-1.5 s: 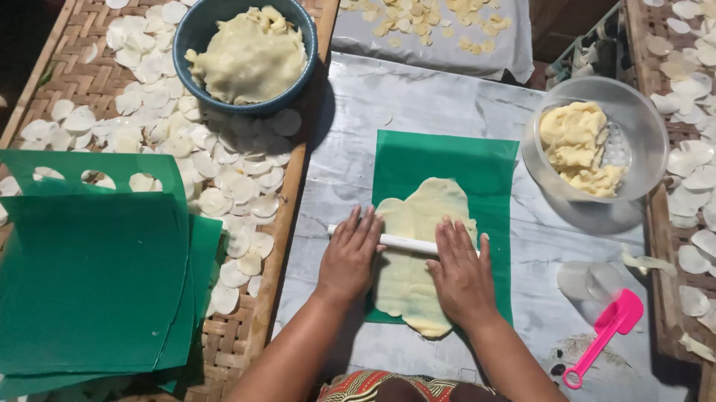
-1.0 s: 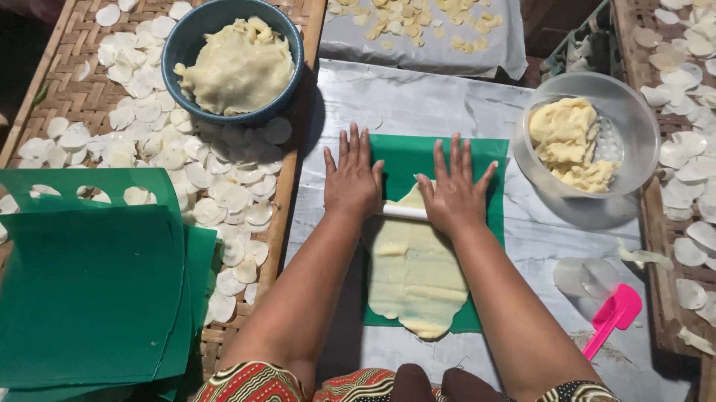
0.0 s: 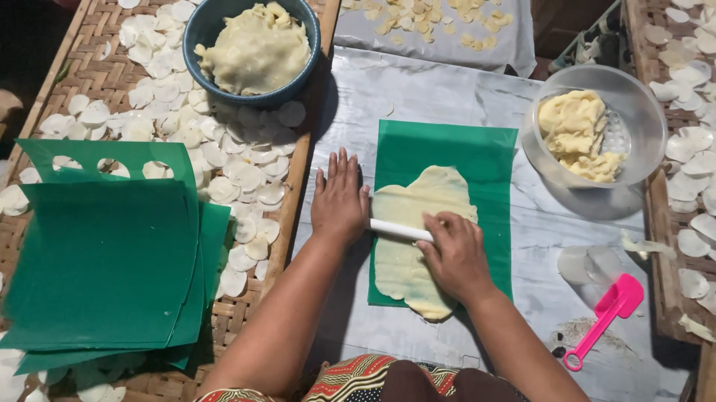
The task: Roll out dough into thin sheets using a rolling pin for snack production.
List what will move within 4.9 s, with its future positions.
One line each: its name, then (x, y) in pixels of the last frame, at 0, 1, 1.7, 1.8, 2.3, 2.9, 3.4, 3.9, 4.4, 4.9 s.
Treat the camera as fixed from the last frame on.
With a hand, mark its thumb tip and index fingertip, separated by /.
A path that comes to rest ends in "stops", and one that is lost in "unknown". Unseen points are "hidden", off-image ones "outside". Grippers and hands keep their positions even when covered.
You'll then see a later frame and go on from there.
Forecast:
white rolling pin: (389, 228) (396, 255) (400, 273) (399, 278) (394, 302) (407, 229) (403, 205) (408, 194) (411, 172) (416, 185)
left hand: (367, 185)/(354, 158) (361, 224)/(350, 189) (364, 242)/(352, 208) (365, 254)/(351, 220) (344, 308)/(358, 288) (384, 212)/(373, 185) (385, 149)/(369, 125) (379, 168)/(367, 144) (388, 112)/(370, 88) (383, 168)/(367, 138)
right hand: (418, 244)/(425, 218) (423, 236)/(441, 206) (434, 251)/(444, 219) (432, 263)/(442, 229) (432, 318)/(434, 307) (432, 227)/(451, 198) (424, 170)/(449, 141) (434, 187)/(452, 158) (434, 133)/(459, 103) (425, 194)/(449, 159)

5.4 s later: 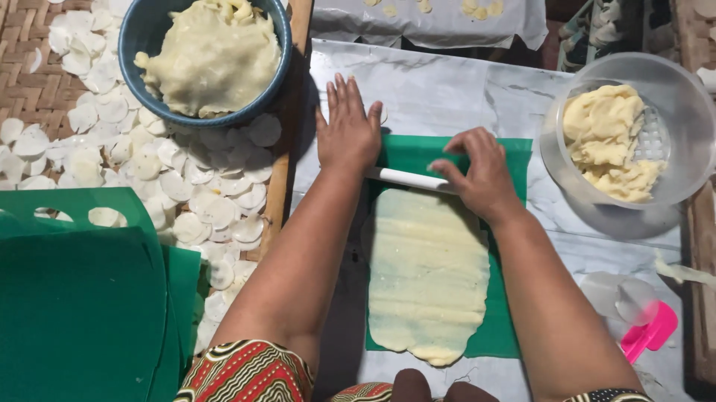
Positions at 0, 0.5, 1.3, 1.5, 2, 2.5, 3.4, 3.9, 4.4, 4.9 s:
white rolling pin: (409, 180) (438, 217) (438, 181) (437, 178) (429, 175) (439, 233) (430, 283) (416, 320) (412, 363) (445, 339)
left hand: (380, 102)/(351, 81) (398, 212)/(395, 172) (413, 117)/(390, 87) (399, 124)/(395, 103) (397, 178)/(408, 155) (412, 219)/(411, 202) (383, 280)/(391, 266) (388, 274)/(372, 237) (378, 373)/(370, 333) (388, 343)/(403, 323)
right hand: (430, 167)/(447, 150) (473, 232)/(465, 212) (455, 133)/(484, 100) (500, 130)/(504, 140) (458, 187)/(455, 161) (476, 235)/(474, 217) (481, 304)/(473, 288) (455, 296)/(466, 260) (460, 387)/(458, 352) (487, 376)/(490, 345)

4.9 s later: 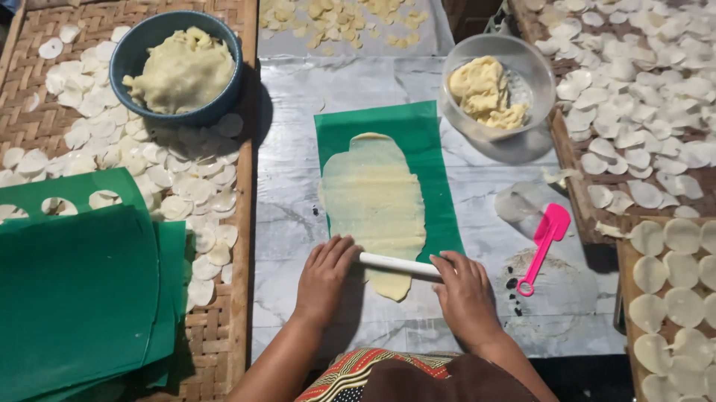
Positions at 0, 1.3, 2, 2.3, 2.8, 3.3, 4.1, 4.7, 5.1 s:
white rolling pin: (399, 265) (388, 260) (388, 260) (388, 260) (388, 260) (382, 256) (364, 147) (360, 155) (361, 169)
small piece of dough: hidden hidden (564, 113) (466, 165) hidden hidden (345, 154) stops
left hand: (347, 266)/(358, 248) (505, 149)/(499, 107) (505, 145)/(496, 106) (444, 108)/(438, 90) (361, 152)/(356, 140) (367, 117)/(324, 106) (311, 128)/(299, 112) (308, 132)/(295, 114) (315, 163)/(309, 137)
right hand: (437, 288)/(433, 258) (479, 143)/(492, 134) (554, 107)/(561, 107) (506, 172)/(478, 151) (407, 156)/(375, 143) (423, 274)/(417, 257) (366, 155)/(365, 128) (360, 140)/(374, 109) (376, 178)/(377, 165)

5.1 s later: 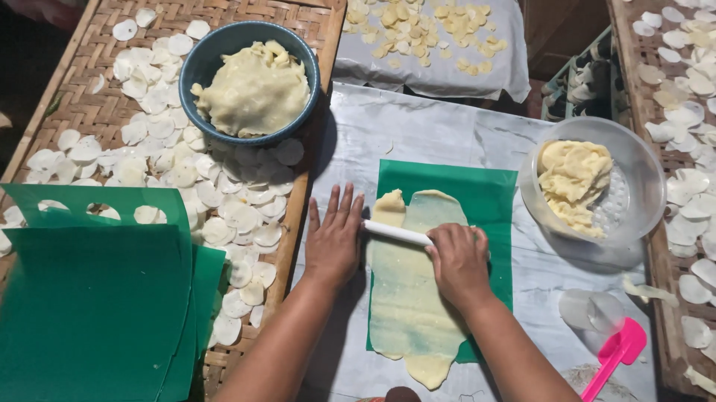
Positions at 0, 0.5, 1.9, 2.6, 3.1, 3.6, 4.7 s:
white rolling pin: (411, 237) (410, 198) (409, 181) (409, 178) (419, 216) (426, 202) (428, 174)
left hand: (363, 225)/(361, 195) (377, 188)/(365, 166) (370, 154)/(355, 131) (381, 159)/(374, 143) (381, 199)/(378, 177) (400, 162)/(393, 136) (400, 125)/(394, 97)
right hand: (425, 249)/(429, 235) (415, 202)/(420, 173) (414, 157)/(417, 132) (424, 184)/(425, 169) (431, 227)/(422, 204) (425, 190)/(438, 162) (435, 178)/(446, 174)

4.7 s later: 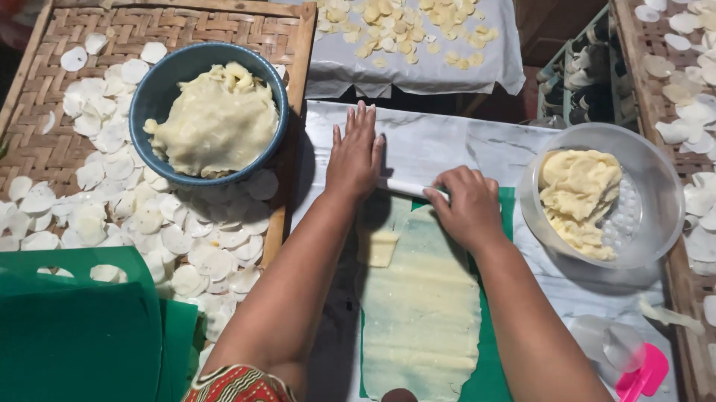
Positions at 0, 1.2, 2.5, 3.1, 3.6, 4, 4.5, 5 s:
white rolling pin: (416, 190) (402, 251) (405, 227) (385, 227) (381, 220) (383, 227) (381, 219) (391, 212)
left hand: (381, 140)/(373, 108) (386, 200)/(385, 162) (349, 245)/(329, 206) (401, 300)/(375, 262) (369, 271)/(357, 238) (340, 264)/(339, 247) (344, 201)/(324, 177) (353, 211)/(333, 186)
right hand: (425, 194)/(436, 188) (395, 279)/(421, 242) (411, 234)/(400, 224) (367, 233)/(351, 195) (334, 194)/(322, 168) (413, 214)/(406, 207) (395, 197)/(402, 163) (394, 212)/(408, 176)

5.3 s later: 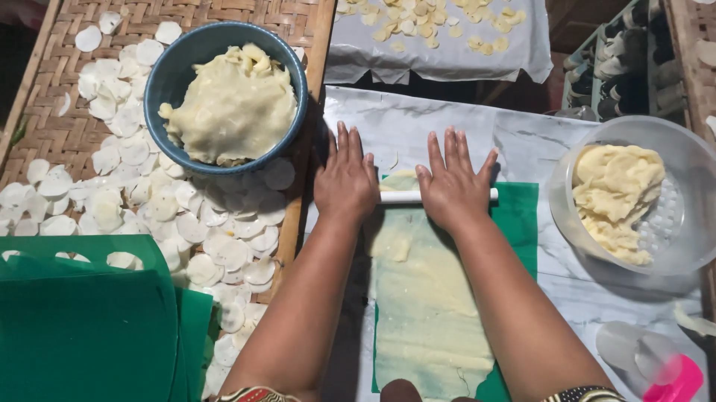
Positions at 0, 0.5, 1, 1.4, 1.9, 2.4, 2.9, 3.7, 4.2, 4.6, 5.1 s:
white rolling pin: (414, 197) (415, 184) (420, 175) (428, 176) (492, 218) (465, 375) outside outside outside stops
left hand: (372, 155)/(354, 129) (376, 159)/(358, 134) (383, 142)/(358, 110) (394, 137)/(378, 103) (316, 270)/(301, 235) (419, 319)/(412, 287) (439, 376)/(426, 328) (411, 396)/(428, 373) outside/(438, 378) (489, 400)/(499, 365) (574, 275)/(596, 232)
right hand: (415, 167)/(431, 137) (425, 175)/(444, 144) (431, 153)/(444, 113) (437, 192)/(441, 169) (532, 236)/(541, 221) (501, 381)/(497, 357) outside/(521, 366) (534, 390)/(529, 391) (597, 359)/(641, 330) (666, 318)/(656, 311) (623, 255)/(648, 251)

